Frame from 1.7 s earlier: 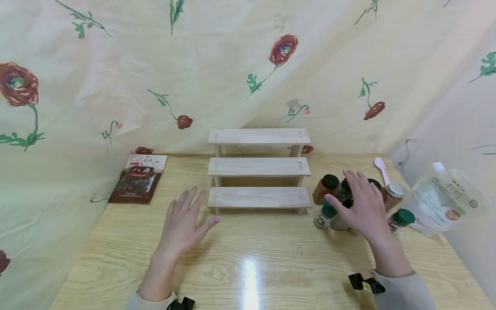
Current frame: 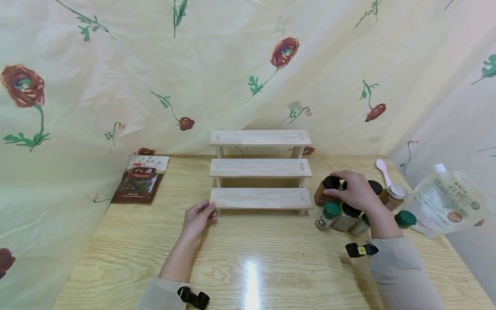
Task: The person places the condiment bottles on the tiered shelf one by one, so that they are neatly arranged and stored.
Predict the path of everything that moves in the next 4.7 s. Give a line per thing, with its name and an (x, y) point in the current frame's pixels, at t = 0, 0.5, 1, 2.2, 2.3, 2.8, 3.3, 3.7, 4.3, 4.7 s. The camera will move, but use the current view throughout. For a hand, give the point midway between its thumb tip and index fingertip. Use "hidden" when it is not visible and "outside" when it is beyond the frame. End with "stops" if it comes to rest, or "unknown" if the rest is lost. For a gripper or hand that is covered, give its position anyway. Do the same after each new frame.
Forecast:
black-lidded jar of red spice: (326, 190) (329, 179) (330, 164) (302, 139) (299, 138) (284, 132) (269, 129) (254, 124) (237, 124) (229, 122)
right hand: (335, 183) (339, 171) (340, 154) (310, 126) (308, 124) (291, 120) (274, 116) (258, 110) (241, 109) (232, 108)

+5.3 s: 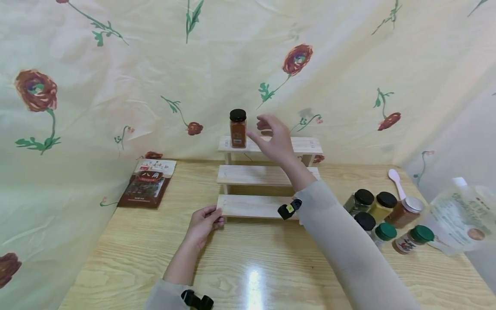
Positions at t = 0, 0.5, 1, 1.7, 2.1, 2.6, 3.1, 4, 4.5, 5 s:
black-lidded jar of green herbs: (358, 202) (358, 202) (358, 202) (358, 202) (358, 202) (358, 202) (361, 204) (362, 187) (354, 170) (345, 159)
right hand: (260, 125) (285, 146) (313, 165) (349, 171) (364, 173) (372, 188) (369, 196) (372, 174) (363, 158) (355, 146)

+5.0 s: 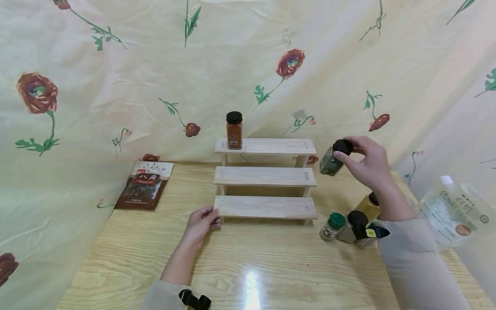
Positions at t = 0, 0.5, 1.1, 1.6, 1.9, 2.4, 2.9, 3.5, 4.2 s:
black-lidded jar of green herbs: (336, 158) (320, 147) (302, 139) (280, 133) (273, 132) stops
right hand: (347, 147) (331, 135) (311, 127) (288, 120) (280, 119) (277, 117) (295, 130) (321, 150) (349, 167)

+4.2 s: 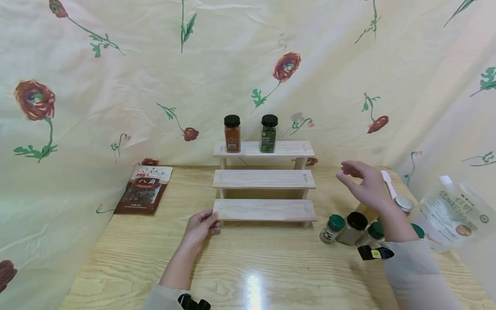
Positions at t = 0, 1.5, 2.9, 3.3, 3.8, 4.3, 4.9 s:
black-lidded jar of yellow spice: hidden (370, 207) (355, 172) (347, 160) (336, 144) (323, 135) (306, 134)
right hand: (347, 169) (379, 199) (366, 162) (358, 148) (347, 132) (333, 123) (315, 122)

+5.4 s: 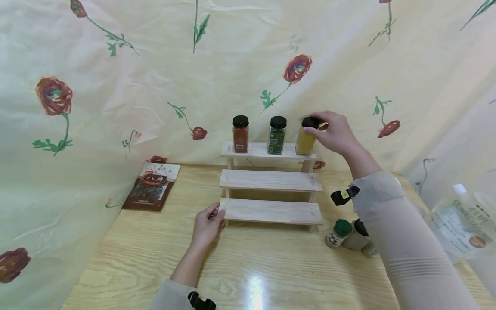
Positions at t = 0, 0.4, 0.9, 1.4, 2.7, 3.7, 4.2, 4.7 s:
silver-lidded jar of brown spice: (399, 221) (399, 221) (399, 221) (399, 221) (399, 221) (401, 220) (392, 204) (371, 191)
right hand: (314, 123) (316, 122) (342, 136) (369, 157) (414, 204) (412, 209) (405, 194) (383, 181)

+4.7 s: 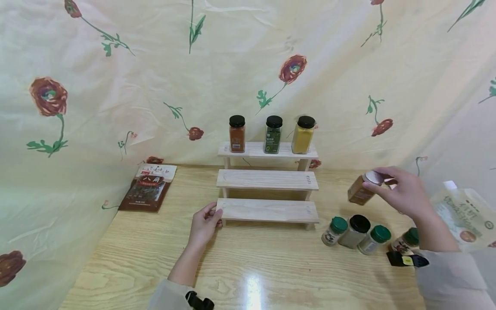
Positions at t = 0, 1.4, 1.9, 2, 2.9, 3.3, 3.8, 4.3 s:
silver-lidded jar of brown spice: (365, 188) (311, 174) (288, 171) (285, 171) (255, 169) (241, 168) (235, 166) (234, 165)
right hand: (377, 178) (319, 164) (296, 162) (292, 162) (258, 159) (245, 156) (238, 155) (238, 155)

